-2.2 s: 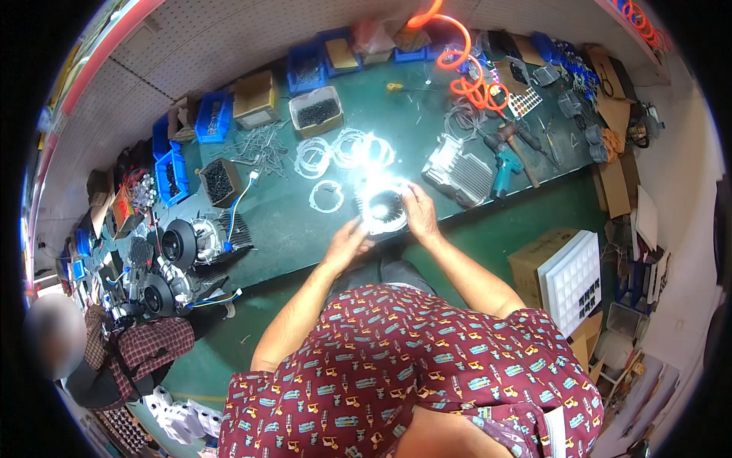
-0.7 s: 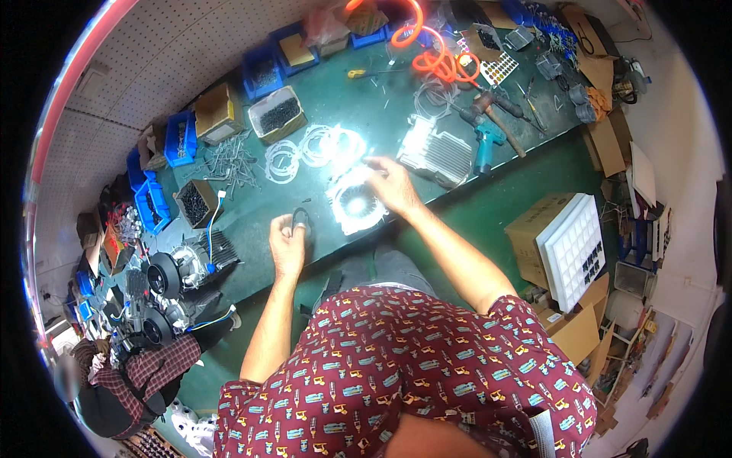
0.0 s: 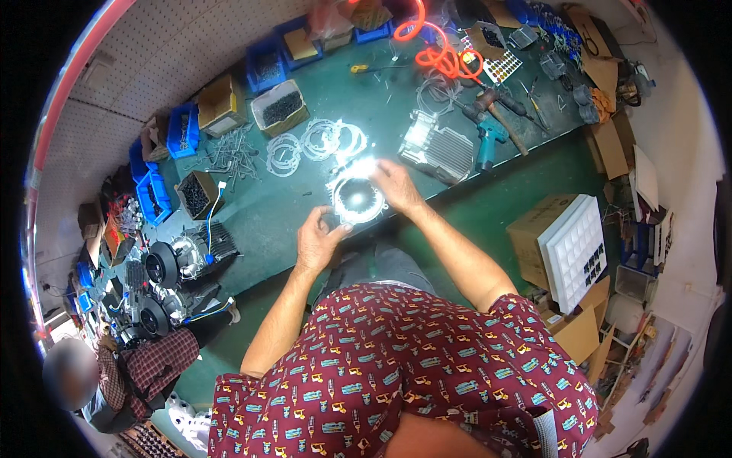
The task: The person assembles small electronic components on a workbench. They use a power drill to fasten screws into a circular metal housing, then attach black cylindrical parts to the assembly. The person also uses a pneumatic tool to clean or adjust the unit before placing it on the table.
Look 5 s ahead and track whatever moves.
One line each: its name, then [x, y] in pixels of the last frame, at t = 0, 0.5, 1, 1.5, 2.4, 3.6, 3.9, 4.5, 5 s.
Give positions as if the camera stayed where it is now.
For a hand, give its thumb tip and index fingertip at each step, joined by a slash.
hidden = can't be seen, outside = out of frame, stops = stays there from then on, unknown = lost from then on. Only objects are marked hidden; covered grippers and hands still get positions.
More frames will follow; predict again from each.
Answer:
thin grey ring gasket: [335, 220] [309, 215] [281, 210] [326, 227] [342, 193] [342, 198] [350, 195] stops
left hand: [347, 228]/[333, 214] [317, 188]/[303, 175] [251, 192]/[261, 185] [281, 190]/[307, 186] [322, 189]/[320, 171] [326, 200]/[313, 166] [315, 183]/[295, 152] [478, 242]/[484, 224] [476, 64]/[469, 55]
right hand: [371, 170]/[367, 168] [369, 215]/[380, 211] [390, 207]/[390, 216] [352, 218]/[345, 216] [401, 195]/[402, 188] [360, 195]/[356, 165] [363, 184]/[378, 151] [462, 329]/[467, 327] [491, 326]/[492, 324]

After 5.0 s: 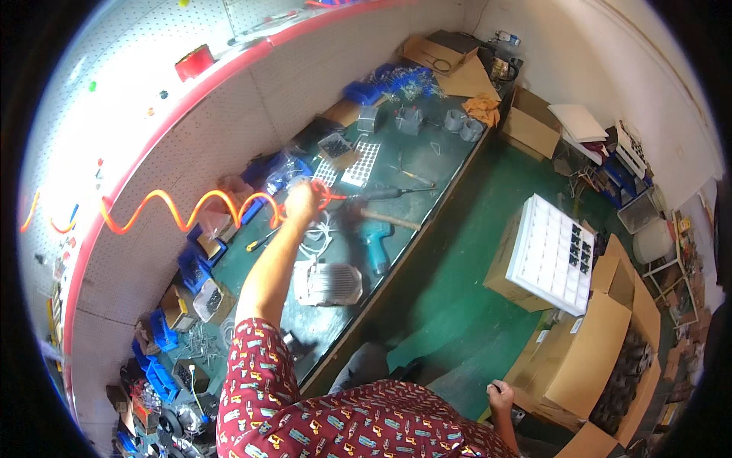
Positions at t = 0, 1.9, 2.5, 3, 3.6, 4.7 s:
flanged metal cylinder with thin pipe: hidden [638, 341] [651, 326] [562, 275] [324, 338] [271, 386]
left hand: [318, 193]/[312, 188] [448, 293]/[442, 289] [443, 319]/[440, 320] [543, 293]/[534, 276] [344, 331]/[320, 324] [283, 397]/[258, 382]
right hand: [491, 385]/[492, 383] [630, 340]/[635, 342] [661, 331]/[661, 333] [585, 273]/[585, 267] [347, 316]/[339, 318] [257, 373]/[259, 368]

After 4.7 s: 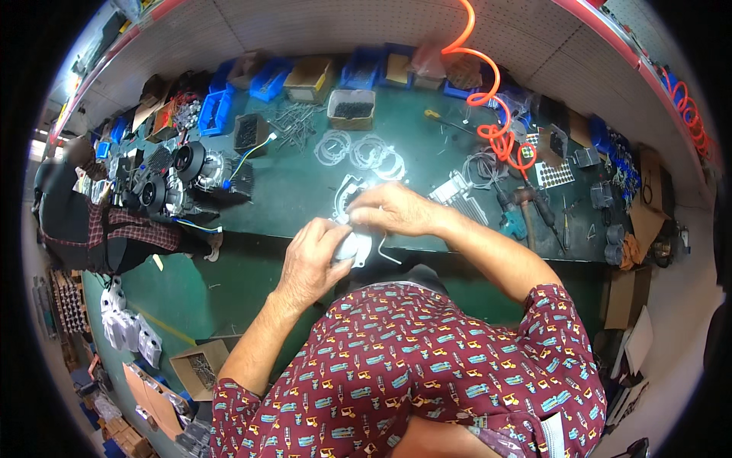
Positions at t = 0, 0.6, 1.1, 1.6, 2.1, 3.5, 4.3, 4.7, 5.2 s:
flanged metal cylinder with thin pipe: [352, 243] [345, 219] [351, 211] [364, 205] [365, 205] [358, 214] [363, 200] stops
teal cordless drill: [512, 219] [512, 219] [512, 219] [512, 219] [512, 219] hidden [500, 231] [508, 245] [400, 153]
left hand: [346, 260]/[347, 228] [343, 236]/[336, 204] [349, 227]/[339, 201] [358, 220]/[355, 196] [359, 220]/[356, 196] [354, 225]/[355, 205] [362, 208]/[359, 195] [412, 213]/[410, 198] [433, 183]/[425, 173]
right hand: [358, 222]/[356, 215] [354, 196]/[345, 176] [397, 161]/[390, 157] [371, 184]/[358, 172] [371, 185]/[357, 177] [359, 193]/[363, 196] [479, 243]/[500, 249] [494, 267]/[503, 263] [442, 216]/[432, 216]

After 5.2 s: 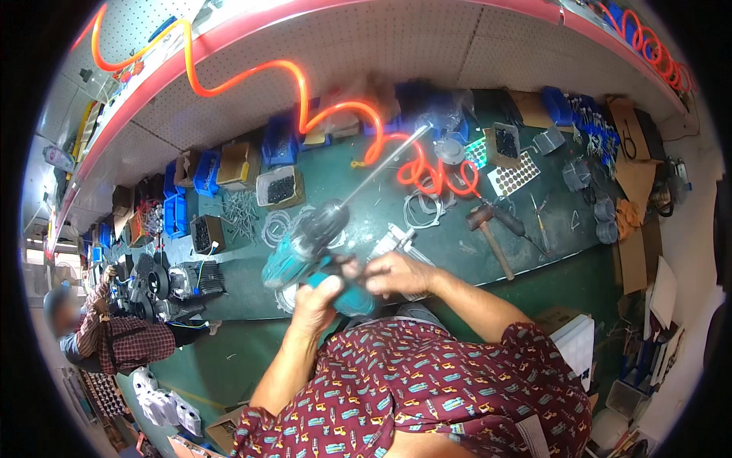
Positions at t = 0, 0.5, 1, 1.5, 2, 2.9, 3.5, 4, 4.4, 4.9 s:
silver cast metal housing: [288, 295] [288, 295] [288, 295] [288, 295] [288, 295] [288, 295] [288, 295] [313, 284] [312, 286] [306, 289]
teal cordless drill: [302, 254] [244, 345] [245, 360] [223, 343] [211, 348] [220, 341] [216, 338] [228, 334] [225, 313] [235, 302]
left hand: [336, 280]/[338, 259] [268, 356]/[268, 348] [272, 367]/[271, 360] [257, 343]/[257, 330] [246, 345]/[246, 329] [254, 340]/[252, 329] [246, 343]/[243, 332] [255, 336]/[252, 324] [254, 313]/[255, 289] [267, 302]/[271, 276]
right hand: [370, 292]/[367, 289] [383, 172]/[387, 173] [348, 195]/[349, 196] [312, 252]/[308, 247] [309, 265]/[308, 263] [307, 256]/[304, 251] [308, 272]/[308, 262] [316, 291]/[325, 256] [316, 289]/[320, 253] [311, 288]/[315, 253]

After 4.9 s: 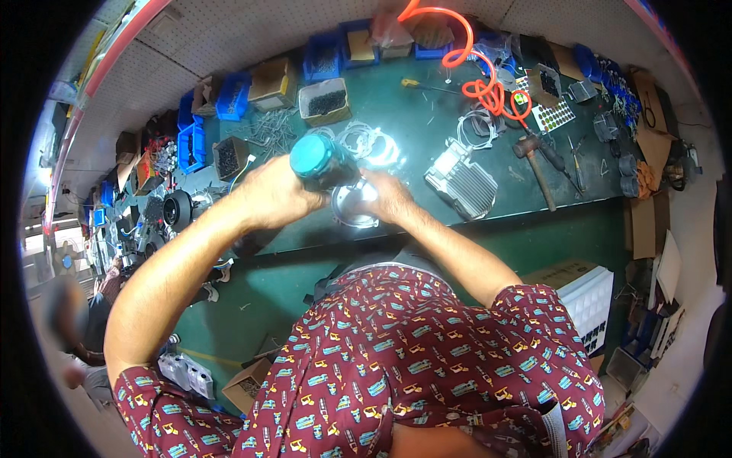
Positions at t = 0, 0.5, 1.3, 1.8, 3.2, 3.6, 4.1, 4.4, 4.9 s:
teal cordless drill: [320, 160] [271, 233] [285, 313] [279, 294] [297, 168] [288, 155] [248, 266] [258, 275] [257, 280]
left hand: [327, 201]/[331, 173] [293, 255]/[284, 232] [306, 317]/[297, 310] [301, 300]/[296, 294] [292, 204]/[292, 175] [282, 197]/[283, 165] [275, 279]/[266, 268] [285, 286]/[280, 276] [283, 292]/[279, 283]
right hand: [358, 208]/[363, 169] [364, 184]/[368, 158] [333, 107]/[331, 102] [368, 116]/[368, 110] [361, 183]/[351, 179] [359, 182]/[350, 176] [369, 166]/[362, 158] [361, 174]/[355, 167] [361, 183]/[353, 178]

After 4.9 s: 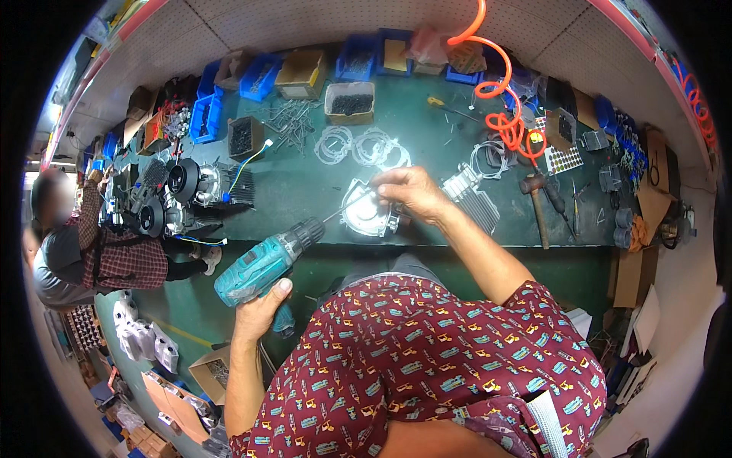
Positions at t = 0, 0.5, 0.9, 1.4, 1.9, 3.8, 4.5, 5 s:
teal cordless drill: [262, 267] [254, 275] [252, 278] [270, 267] [306, 249] [272, 277] [261, 274] [287, 273]
left hand: [287, 284]/[283, 273] [278, 294]/[272, 274] [276, 299]/[269, 276] [289, 287]/[282, 266] [306, 273]/[302, 252] [300, 289]/[290, 275] [291, 292]/[283, 273] [306, 287]/[297, 277]
right hand: [380, 190]/[373, 183] [383, 202]/[372, 193] [379, 204]/[369, 200] [382, 207]/[380, 182] [385, 205]/[376, 186] [391, 166]/[386, 157] [387, 188]/[377, 179] [383, 214]/[389, 179]

